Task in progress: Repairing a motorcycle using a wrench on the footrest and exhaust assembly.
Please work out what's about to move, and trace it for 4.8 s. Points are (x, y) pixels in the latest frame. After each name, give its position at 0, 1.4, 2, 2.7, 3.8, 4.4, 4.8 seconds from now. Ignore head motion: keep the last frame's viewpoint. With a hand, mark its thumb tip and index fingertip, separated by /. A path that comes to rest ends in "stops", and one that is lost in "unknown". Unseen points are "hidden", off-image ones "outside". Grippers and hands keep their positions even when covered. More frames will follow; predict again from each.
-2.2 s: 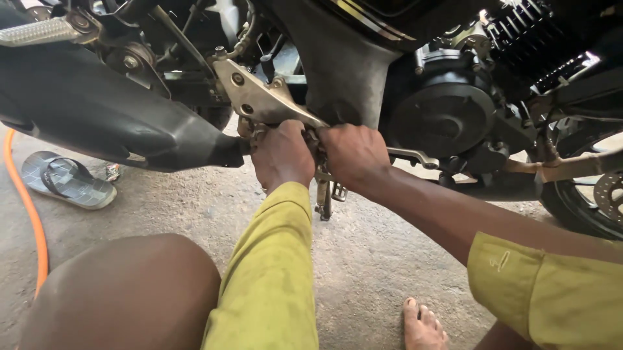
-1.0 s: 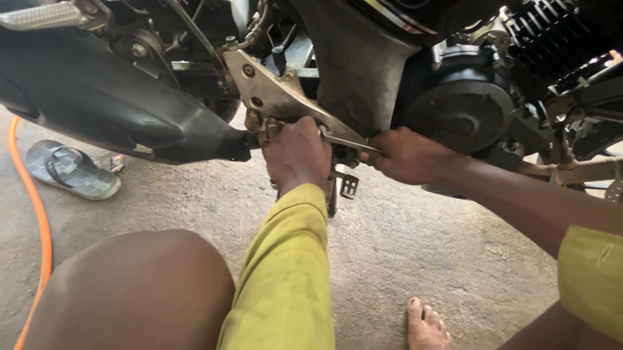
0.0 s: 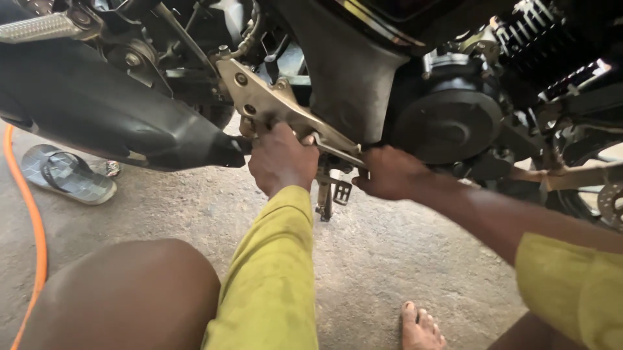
silver ring wrench: (364, 165) (375, 133) (349, 169) (370, 122) (372, 120) (372, 134) (371, 158)
left hand: (313, 143)/(289, 139) (317, 142)/(289, 134) (307, 142)/(286, 132) (302, 141)/(292, 132) (301, 141)/(288, 132) (301, 142)/(300, 133) (292, 136)/(287, 137)
right hand: (358, 180)/(366, 167) (380, 140)/(384, 135) (358, 179)/(354, 181) (379, 118)/(385, 115) (386, 119)/(398, 119) (389, 129)/(396, 131) (382, 171)/(381, 170)

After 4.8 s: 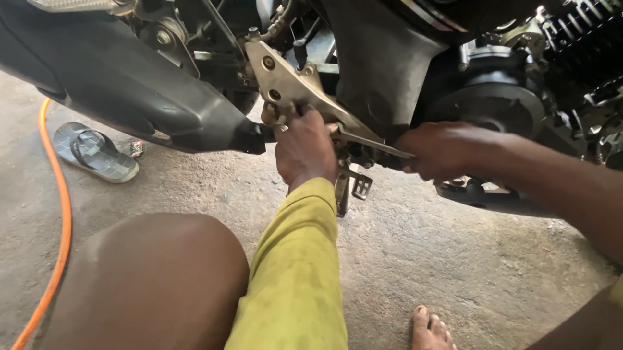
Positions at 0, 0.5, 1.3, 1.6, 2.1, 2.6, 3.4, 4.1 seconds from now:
silver ring wrench: (399, 153) (409, 114) (385, 166) (402, 109) (403, 158) (388, 104) (388, 165) (399, 149)
left hand: (319, 125)/(313, 126) (334, 140)/(331, 120) (327, 133)/(315, 123) (327, 132)/(330, 122) (321, 133)/(316, 126) (325, 134)/(329, 120) (324, 137)/(309, 112) (322, 132)/(311, 119)
right hand: (410, 167)/(409, 167) (435, 104)/(435, 103) (409, 185)/(406, 180) (428, 105)/(426, 105) (426, 175)/(418, 162) (421, 98)/(416, 101) (419, 188)/(414, 183) (415, 157)/(410, 147)

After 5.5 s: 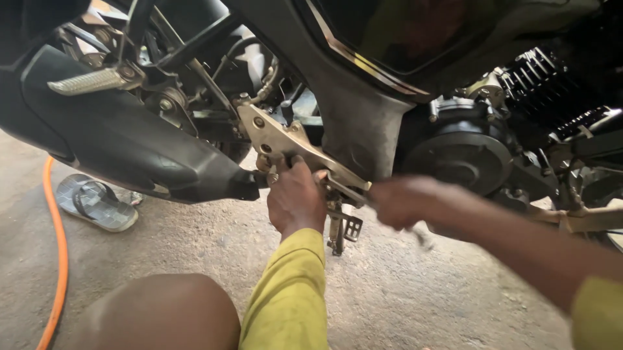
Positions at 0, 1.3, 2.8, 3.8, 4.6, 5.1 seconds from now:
silver ring wrench: (372, 205) (377, 168) (382, 196) (381, 209) (378, 211) (385, 204)
left hand: (317, 175)/(301, 170) (313, 179)/(302, 169) (310, 175)/(299, 165) (321, 188)/(296, 170) (327, 186)/(304, 178) (326, 189)/(294, 163)
right hand: (384, 216)/(384, 215) (400, 178)/(406, 183) (402, 201)/(394, 200) (402, 219)/(394, 217) (386, 216)/(382, 215) (405, 211)/(398, 211)

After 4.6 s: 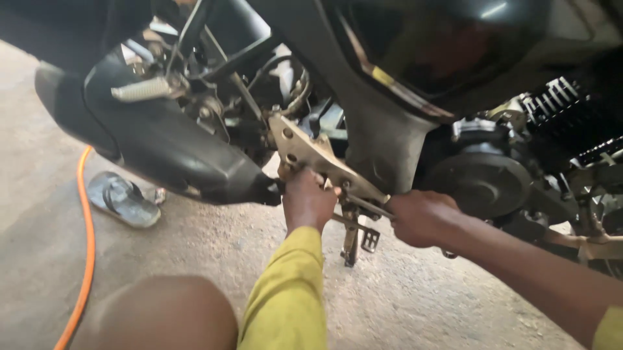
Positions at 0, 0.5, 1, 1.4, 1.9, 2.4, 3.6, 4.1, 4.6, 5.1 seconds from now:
silver ring wrench: (391, 216) (398, 209) (397, 213) hidden hidden hidden (421, 188) (392, 218) (409, 186) (396, 207)
left hand: (342, 189)/(320, 180) (341, 192)/(312, 165) (342, 203)/(317, 177) (334, 201)/(308, 188) unknown
right hand: (399, 221)/(395, 220) (419, 217)/(410, 217) (421, 225)/(411, 223) (424, 227)/(415, 226) unknown

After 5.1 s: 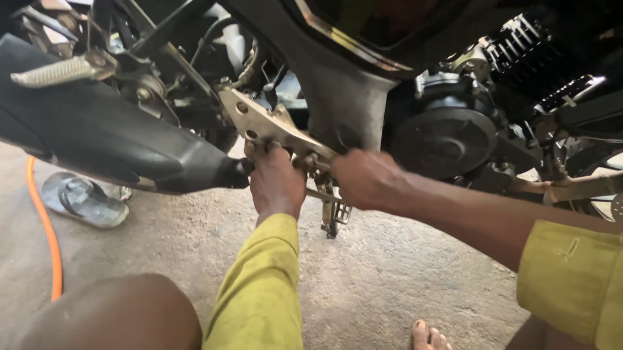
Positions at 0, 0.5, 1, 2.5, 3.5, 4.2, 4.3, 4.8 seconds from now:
silver ring wrench: (360, 180) (364, 180) (369, 185) (368, 191) (361, 191) (364, 183) (361, 194) (366, 175)
right hand: (343, 184)/(344, 182) (338, 178)/(339, 173) (350, 180)/(348, 176) (342, 177)/(345, 178) (331, 177)/(336, 176) stops

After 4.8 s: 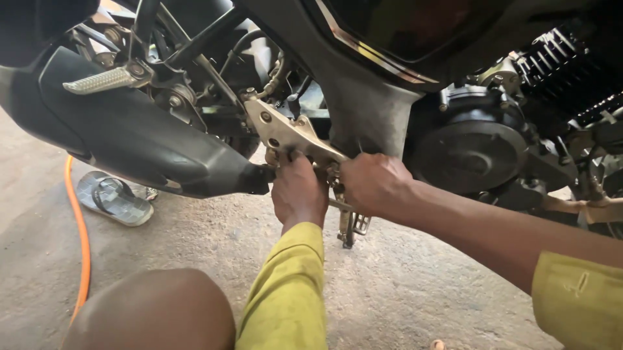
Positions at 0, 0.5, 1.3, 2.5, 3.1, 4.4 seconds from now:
silver ring wrench: (386, 189) (386, 181) (381, 197) (378, 209) (385, 191) (385, 175)
left hand: (313, 168)/(301, 158) (316, 169)/(298, 162) (324, 172)/(300, 161) (326, 167)/(302, 166) (317, 169)/(303, 167) (320, 168)/(300, 163)
right hand: (354, 189)/(356, 188) (346, 189)/(350, 188) (356, 187)/(346, 178) (354, 193)/(352, 192) (358, 187)/(359, 187) (356, 182)/(356, 182)

